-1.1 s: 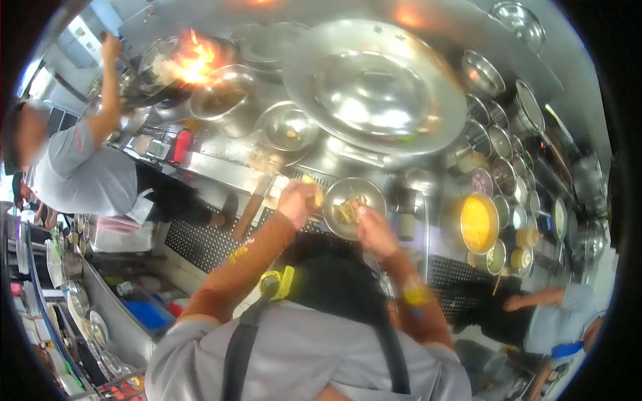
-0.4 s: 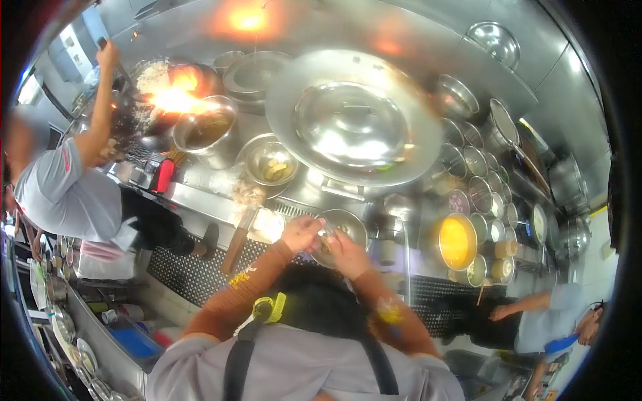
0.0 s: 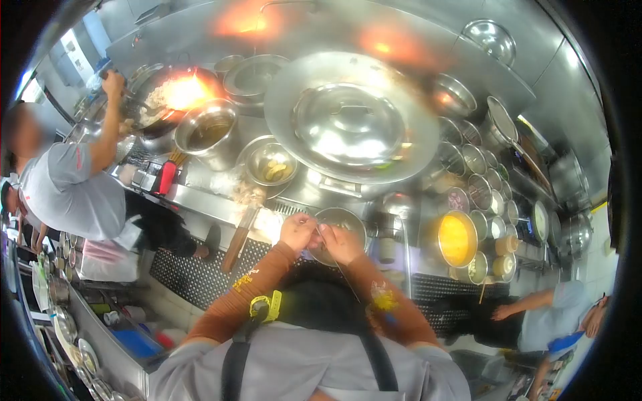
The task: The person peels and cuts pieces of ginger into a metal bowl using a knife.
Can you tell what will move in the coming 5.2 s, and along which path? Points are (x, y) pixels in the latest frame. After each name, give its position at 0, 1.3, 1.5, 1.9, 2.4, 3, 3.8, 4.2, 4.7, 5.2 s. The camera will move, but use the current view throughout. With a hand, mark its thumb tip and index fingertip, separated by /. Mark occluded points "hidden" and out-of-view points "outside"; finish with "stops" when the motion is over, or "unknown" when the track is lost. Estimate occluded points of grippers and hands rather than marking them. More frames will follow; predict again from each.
steel knife: (329, 251) (333, 259) (331, 253) (340, 248) (352, 255) (347, 251) (329, 237) (327, 241) (331, 243) (350, 249)
small ginger piece: (314, 234) (309, 236) (311, 233) (259, 190) hidden hidden hidden hidden hidden hidden
ginger chunk with skin: hidden hidden hidden hidden hidden hidden (309, 229) (317, 239) (322, 243) (332, 237)
left hand: (315, 220)/(317, 223) (309, 223)/(310, 225) (311, 223)/(312, 225) (261, 186)/(261, 190) (254, 184)/(246, 179) (252, 183)/(240, 175) (303, 232)/(305, 221) (316, 233)/(314, 230) (318, 237)/(321, 234) (324, 237)/(328, 233)
right hand: (323, 230)/(324, 236) (336, 231)/(337, 215) (324, 235)/(322, 227) (326, 235)/(326, 225) (341, 230)/(331, 226) (338, 241)/(329, 236) (333, 244)/(328, 234) (329, 252)/(331, 232) (332, 252)/(335, 229) (345, 230)/(341, 224)

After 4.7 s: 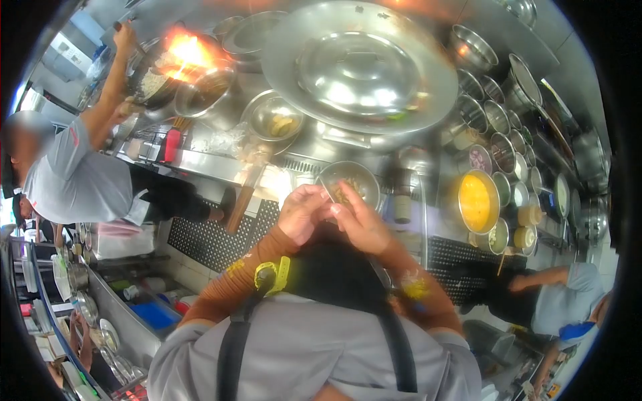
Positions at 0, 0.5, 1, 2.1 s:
steel knife: (336, 200) (360, 207) (336, 197) (328, 197)
left hand: (322, 193)/(325, 190) (327, 194)/(333, 189) (322, 187)/(325, 183) (313, 185)/(318, 178)
right hand: (336, 210)/(341, 184) (353, 185)/(350, 179) (334, 204)/(340, 181) (327, 207)/(332, 182)

